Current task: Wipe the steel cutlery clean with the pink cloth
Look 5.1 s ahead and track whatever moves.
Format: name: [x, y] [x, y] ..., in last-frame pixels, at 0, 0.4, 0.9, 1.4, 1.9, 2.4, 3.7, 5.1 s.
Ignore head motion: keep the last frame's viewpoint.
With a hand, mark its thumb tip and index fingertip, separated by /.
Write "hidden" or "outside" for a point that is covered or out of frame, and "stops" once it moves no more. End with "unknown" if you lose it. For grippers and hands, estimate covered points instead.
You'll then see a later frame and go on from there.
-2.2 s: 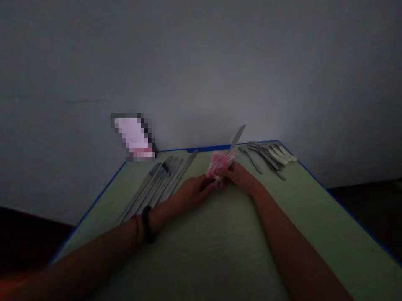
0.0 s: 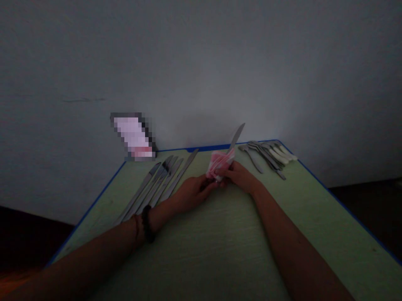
pink striped cloth: [220, 164] [220, 164] [220, 164] [221, 165] [217, 156] [219, 158] hidden [232, 155]
steel table knife: [230, 150] [230, 151] [230, 151] [232, 152] [234, 150] [232, 155] [220, 174] [217, 181]
left hand: [216, 186]/[215, 188] [217, 186]/[216, 188] [217, 186]/[215, 188] [216, 187]/[211, 195] [209, 170]/[209, 183] [209, 171]/[208, 183] [214, 189]/[209, 196] [217, 193]/[208, 200]
right hand: [214, 171]/[216, 174] [214, 171]/[215, 174] [214, 172]/[215, 175] [216, 170]/[216, 176] [208, 162]/[208, 174] [215, 158]/[211, 165] unknown

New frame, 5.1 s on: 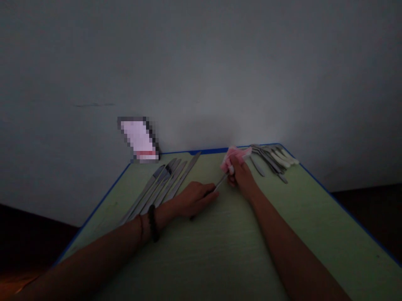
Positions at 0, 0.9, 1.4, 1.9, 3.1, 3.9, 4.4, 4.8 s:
pink striped cloth: [235, 158] [252, 156] [231, 159] hidden [216, 165] [211, 170] stops
steel table knife: [220, 183] [232, 176] [226, 171] [234, 173] [241, 159] [239, 167] [246, 165] [252, 171]
left hand: [219, 195]/[210, 202] [215, 199]/[224, 190] [217, 186]/[217, 189] [215, 191]/[216, 195] [215, 180]/[219, 182] [216, 186]/[217, 171] [216, 187]/[216, 177] [213, 187]/[216, 176]
right hand: [231, 155]/[230, 169] [256, 152]/[244, 159] [234, 154]/[228, 169] unknown

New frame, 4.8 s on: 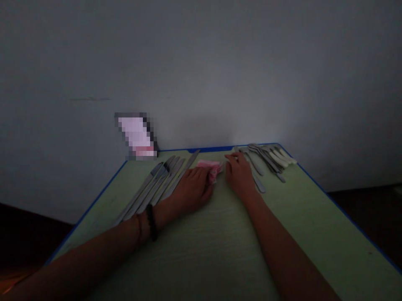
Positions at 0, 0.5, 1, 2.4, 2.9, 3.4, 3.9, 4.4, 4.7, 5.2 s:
pink striped cloth: [211, 170] [213, 164] [221, 162] [236, 154] [231, 155] [228, 157] [231, 156] [229, 157] [225, 163] [226, 162]
steel table knife: [186, 171] [186, 171] [186, 170] [219, 172] [207, 166] [218, 164] [214, 163] [218, 167] [222, 172] [226, 180]
left hand: [211, 185]/[214, 175] [206, 186]/[215, 178] [207, 184]/[203, 173] [210, 181]/[214, 183] [198, 179]/[202, 172] [211, 177]/[211, 173] [211, 177]/[213, 177] [217, 186]/[219, 190] [218, 191]/[218, 197] [220, 196]/[221, 201]
right hand: [231, 163]/[226, 156] [219, 170]/[226, 158] [235, 163]/[233, 156] [240, 162]/[245, 154] [237, 163]/[233, 160] [229, 159]/[224, 151] [234, 157]/[232, 148] [233, 155]/[228, 152] [228, 158]/[224, 159] unknown

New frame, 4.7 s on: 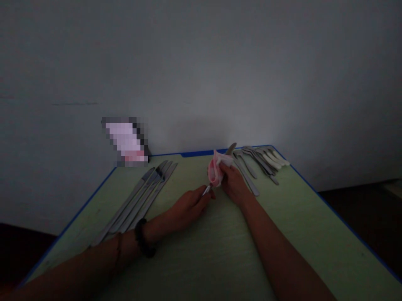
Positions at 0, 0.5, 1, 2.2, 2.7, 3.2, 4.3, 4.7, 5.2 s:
pink striped cloth: [218, 167] [219, 167] [221, 166] [236, 162] [224, 167] hidden [213, 173] [213, 173] [222, 167]
steel table knife: [215, 177] [219, 185] [214, 183] [223, 185] [217, 182] [223, 171] [219, 167] [220, 164] [222, 176]
left hand: [211, 197]/[212, 202] [213, 202]/[215, 207] [212, 199]/[214, 204] [213, 208]/[216, 214] [214, 205]/[218, 203] [212, 202]/[216, 206] [213, 195]/[207, 210] [212, 191]/[207, 209] [215, 207]/[211, 218]

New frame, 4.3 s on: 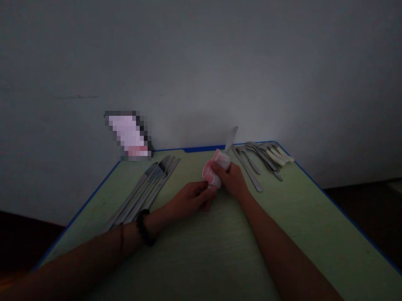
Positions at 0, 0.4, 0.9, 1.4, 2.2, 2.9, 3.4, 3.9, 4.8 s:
pink striped cloth: [215, 168] [215, 168] [225, 162] [222, 162] [223, 162] [221, 163] [239, 157] [220, 162] [219, 165]
steel table knife: [221, 162] [223, 159] [225, 171] [222, 169] [212, 189] [210, 184] [211, 193] [208, 186] [207, 191]
left hand: [216, 190]/[209, 205] [214, 185]/[210, 204] [217, 201]/[213, 212] [217, 193]/[211, 203] [215, 189]/[209, 208] [213, 187]/[210, 203] [211, 210]/[196, 221] [214, 191]/[205, 209] [214, 195]/[204, 213]
right hand: [213, 164]/[216, 173] [211, 169]/[213, 172] [223, 159]/[219, 164] [222, 160]/[218, 165] [222, 159]/[218, 163] [219, 160]/[216, 165] [241, 150]/[235, 154] [221, 161]/[217, 165] [218, 166]/[217, 168]

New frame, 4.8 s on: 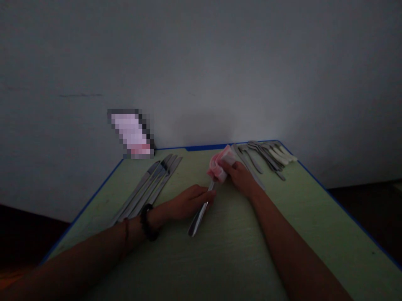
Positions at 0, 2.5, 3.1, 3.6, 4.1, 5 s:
pink striped cloth: [222, 163] [235, 158] [225, 164] hidden hidden [217, 170]
steel table knife: [210, 189] [229, 172] [229, 159] [230, 164] [227, 160] [222, 157]
left hand: [217, 193]/[207, 211] [221, 209]/[215, 211] [215, 183]/[215, 196] [217, 187]/[215, 198] [218, 190]/[210, 200] [215, 184]/[214, 197]
right hand: [221, 164]/[219, 167] [235, 151]/[229, 156] [224, 160]/[218, 166] unknown

